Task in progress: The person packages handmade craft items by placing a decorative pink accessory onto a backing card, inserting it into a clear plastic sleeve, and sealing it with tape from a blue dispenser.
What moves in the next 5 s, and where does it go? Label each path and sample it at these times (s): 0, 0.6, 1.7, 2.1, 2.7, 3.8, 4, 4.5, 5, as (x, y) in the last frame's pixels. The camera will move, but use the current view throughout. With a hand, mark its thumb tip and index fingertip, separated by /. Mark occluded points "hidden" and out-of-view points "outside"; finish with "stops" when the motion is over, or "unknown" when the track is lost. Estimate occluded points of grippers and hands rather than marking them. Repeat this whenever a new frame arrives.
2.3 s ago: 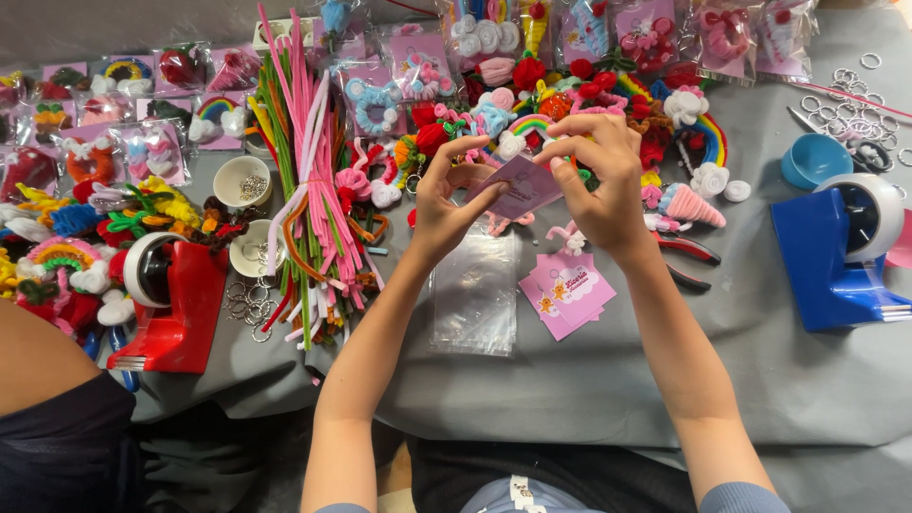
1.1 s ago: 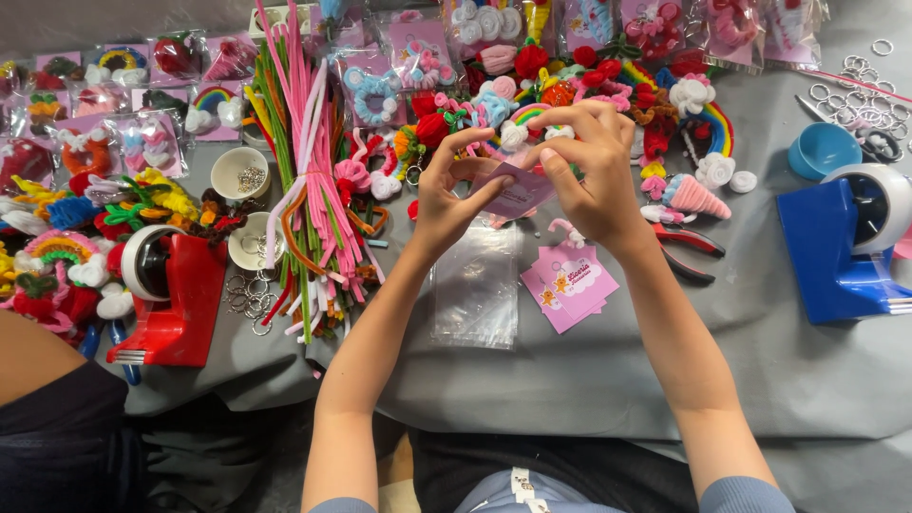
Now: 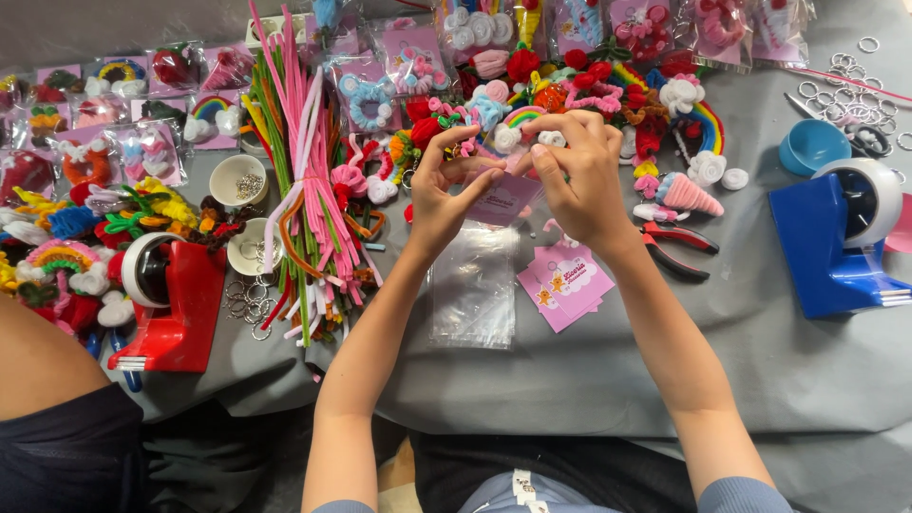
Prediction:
blue and pink pipe-cleaner ice cream cone: (687, 194) (687, 194) (687, 194) (687, 194) (696, 200) (660, 132) (614, 140) (578, 181) (542, 167)
clear plastic sleeve with pink backing card: (502, 197) (497, 200) (485, 194) (472, 185) (471, 187) (498, 198) (503, 201) (500, 207) (498, 210)
left hand: (505, 171)/(479, 126) (505, 173)/(480, 126) (481, 157)/(447, 113) (459, 144)/(425, 109) (463, 146)/(430, 111) (498, 174)/(474, 140) (508, 181)/(480, 140) (507, 182)/(486, 144) (505, 186)/(492, 149)
right hand: (537, 150)/(517, 177) (526, 149)/(512, 185) (612, 207)/(605, 193) (602, 213)/(589, 219) (634, 200)/(678, 173) (667, 142)/(701, 101) (618, 153)/(641, 113) (605, 194)/(579, 166) (555, 159)/(554, 137)

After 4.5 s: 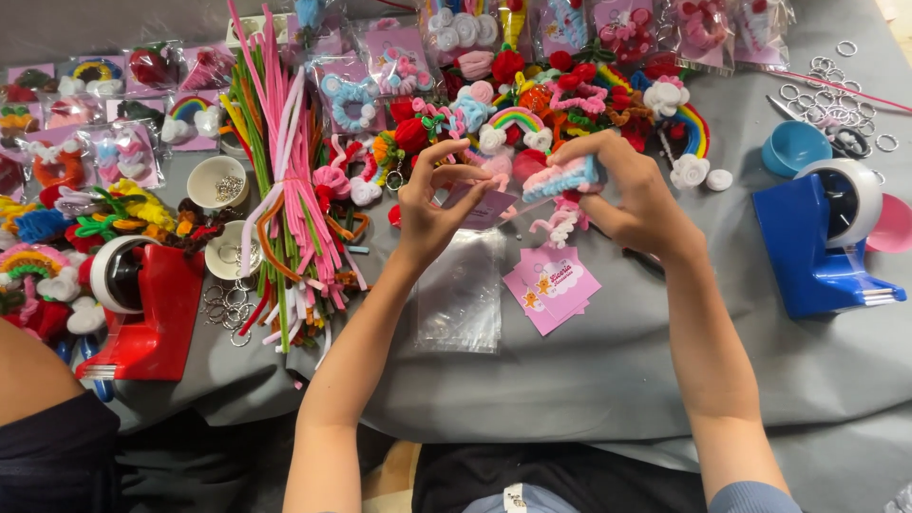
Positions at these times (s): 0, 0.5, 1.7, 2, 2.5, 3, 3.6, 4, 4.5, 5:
blue and pink pipe-cleaner ice cream cone: (563, 178) (525, 165) (511, 222) (519, 237) (521, 232) (517, 231) (512, 212) (512, 208) (508, 216) (504, 203)
clear plastic sleeve with pink backing card: (484, 205) (483, 209) (493, 245) (501, 243) (507, 240) (506, 236) (507, 224) (506, 220) (500, 224) (500, 210)
left hand: (491, 181)/(469, 141) (489, 184)/(475, 147) (502, 182)/(505, 165) (517, 193)/(516, 170) (516, 201)/(510, 164) (510, 188)/(508, 164) (497, 178)/(496, 159) (492, 174)/(492, 160) (497, 179)/(488, 160) (481, 167)/(476, 156)
right hand: (590, 191)/(563, 163) (539, 157)/(538, 134) (532, 208)/(537, 202) (527, 209)/(532, 209) (530, 153)/(545, 196) (541, 167)/(545, 178) (525, 214)/(533, 148) (525, 194)/(539, 138) (517, 200)/(527, 151) (534, 168)/(547, 150)

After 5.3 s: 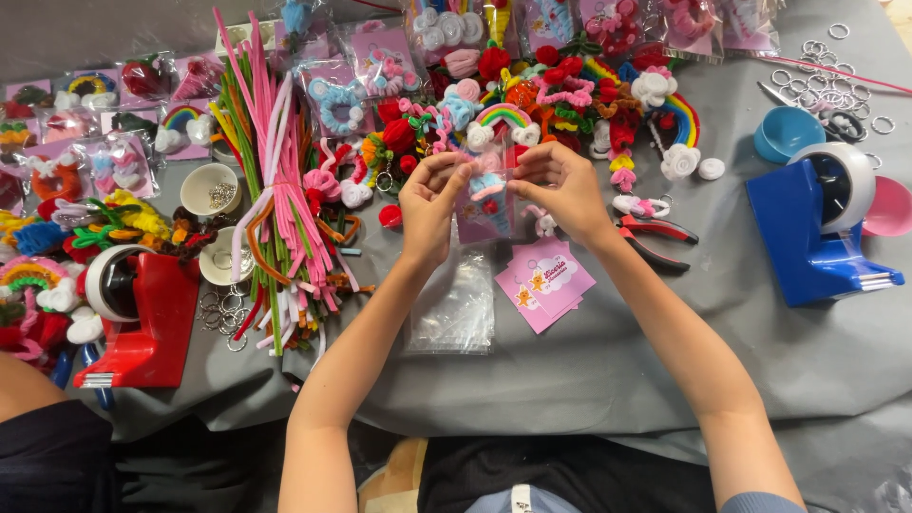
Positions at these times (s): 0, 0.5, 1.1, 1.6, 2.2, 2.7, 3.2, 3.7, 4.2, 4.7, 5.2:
clear plastic sleeve with pink backing card: (486, 207) (488, 198) (485, 198) (485, 195) (499, 194) (500, 197) (504, 199) (505, 203) (501, 198) stops
left hand: (469, 165)/(459, 152) (452, 161)/(454, 146) (497, 185)/(478, 150) (499, 191)/(477, 150) (469, 172)/(468, 154) (465, 168)/(467, 162) (471, 166)/(461, 148) (470, 170)/(476, 155) (471, 168)/(469, 154) (460, 170)/(467, 162) (460, 166)/(456, 171)
right hand: (508, 184)/(520, 157) (526, 169)/(533, 144) (517, 172)/(525, 157) (523, 162)/(521, 155) (541, 158)/(541, 155) (535, 162)/(541, 158) (542, 156)/(547, 156) (543, 162)/(542, 154) (539, 169)/(540, 158) (542, 166)/(541, 154) (538, 164)/(538, 169)

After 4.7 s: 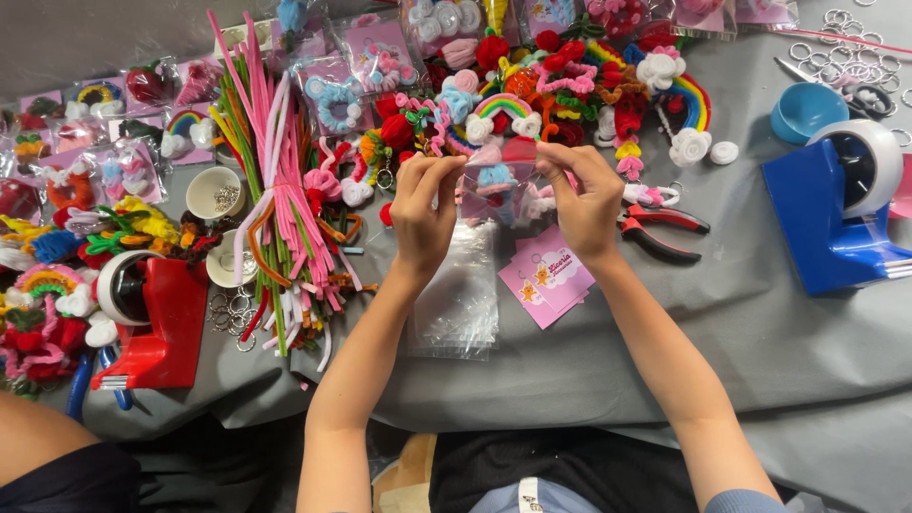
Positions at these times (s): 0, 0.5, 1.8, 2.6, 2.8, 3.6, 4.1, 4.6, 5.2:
blue and pink pipe-cleaner ice cream cone: (496, 190) (493, 187) (559, 286) (547, 278) stops
clear plastic sleeve with pink backing card: (497, 191) (496, 190) (559, 286) (549, 275) stops
strip of clear tape: hidden hidden hidden (877, 236) (885, 237) (897, 251) (892, 250) stops
left hand: (456, 165)/(463, 157) (456, 162)/(452, 167) (521, 239)/(521, 238) (509, 234)/(512, 236) stops
right hand: (540, 159)/(539, 146) (536, 157)/(537, 162) (612, 242)/(609, 240) (897, 244)/(887, 248) (902, 239)/(887, 254) outside outside outside (895, 275)/(898, 321)

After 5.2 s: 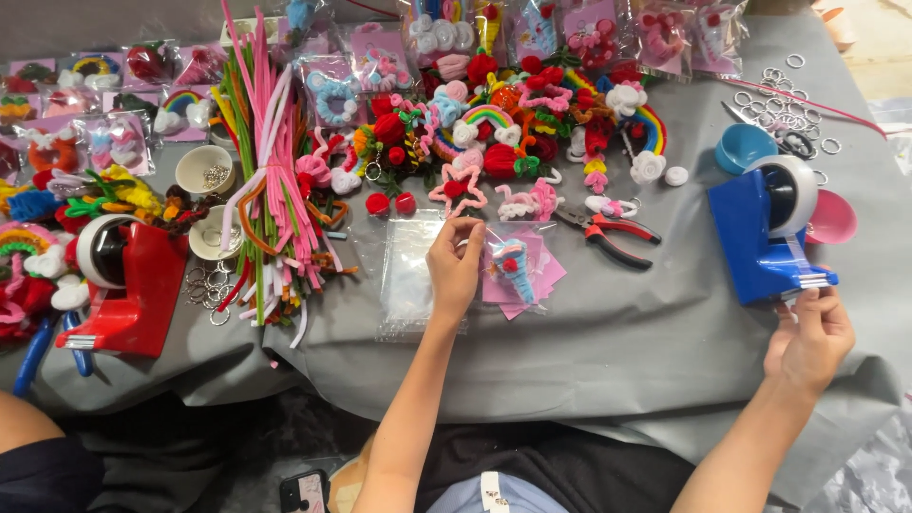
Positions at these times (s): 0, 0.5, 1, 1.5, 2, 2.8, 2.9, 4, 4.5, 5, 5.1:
blue and pink pipe-cleaner ice cream cone: (513, 268) (511, 267) (511, 264) (522, 265) (542, 246) hidden hidden hidden hidden hidden hidden
clear plastic sleeve with pink backing card: (513, 266) (513, 266) (511, 261) (527, 267) (539, 248) (538, 266) (541, 268) (528, 269) (526, 272) (520, 260) (523, 260)
strip of clear tape: (802, 265) (800, 268) (803, 314) (578, 255) (576, 252) (515, 301) (519, 303) hidden hidden hidden hidden
left hand: (479, 226)/(483, 226) (479, 226)/(482, 225) (479, 223)/(481, 221) (497, 236)/(497, 233) (490, 229)/(487, 222) (515, 284)/(498, 254) (519, 287)/(501, 252) (513, 290)/(495, 236) stops
right hand: (808, 287)/(810, 327) (805, 289)/(807, 326) (828, 315)/(807, 322) (571, 265)/(579, 284) (580, 250)/(589, 279) (515, 307)/(525, 324) (515, 314)/(532, 332) (510, 266)/(529, 269) (500, 266)/(527, 268) (494, 263)/(544, 261) (501, 266)/(550, 268)

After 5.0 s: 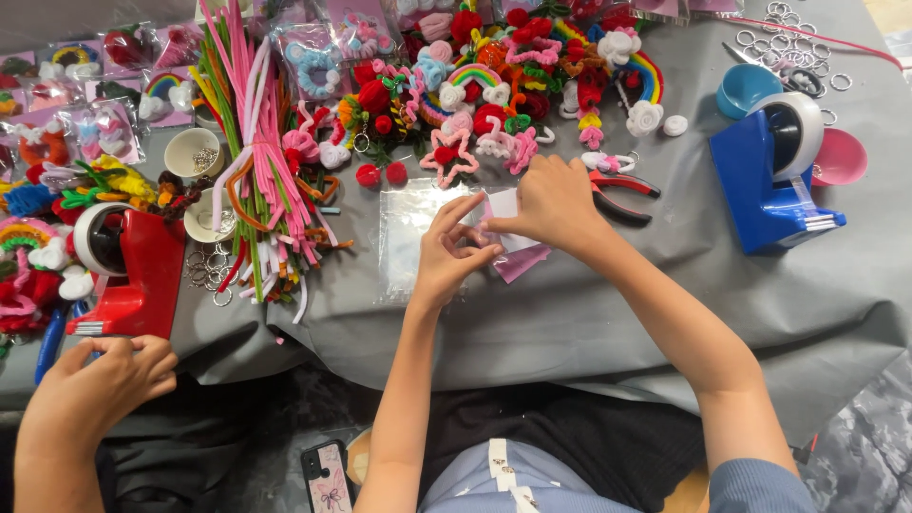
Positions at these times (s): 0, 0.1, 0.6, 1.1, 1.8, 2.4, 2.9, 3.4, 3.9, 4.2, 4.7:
blue and pink pipe-cleaner ice cream cone: hidden hidden (488, 210) (517, 234) (510, 245) (504, 257) (511, 249) (497, 246) (494, 249) (492, 250) (508, 232)
clear plastic sleeve with pink backing card: (510, 219) (512, 219) (511, 208) (516, 234) (508, 248) (504, 258) (511, 253) (497, 247) (494, 249) (493, 250) (509, 231)
left hand: (503, 249)/(478, 194) (503, 249)/(478, 194) (491, 232)/(461, 187) (495, 215)/(475, 182) (448, 197)/(471, 185) (475, 196)/(505, 207) (470, 226)/(478, 245) (455, 214)/(462, 223) (460, 211)/(472, 245) (458, 213)/(470, 239) (477, 217)/(479, 210)
right hand: (484, 224)/(535, 219) (491, 227)/(541, 226) (503, 270)/(512, 189) (543, 217)/(537, 183) (557, 193)/(530, 218) (546, 196)/(523, 222) (558, 192)/(534, 220) (540, 189)/(525, 217) (531, 195)/(516, 212) (528, 193)/(516, 215) (563, 182)/(544, 173)

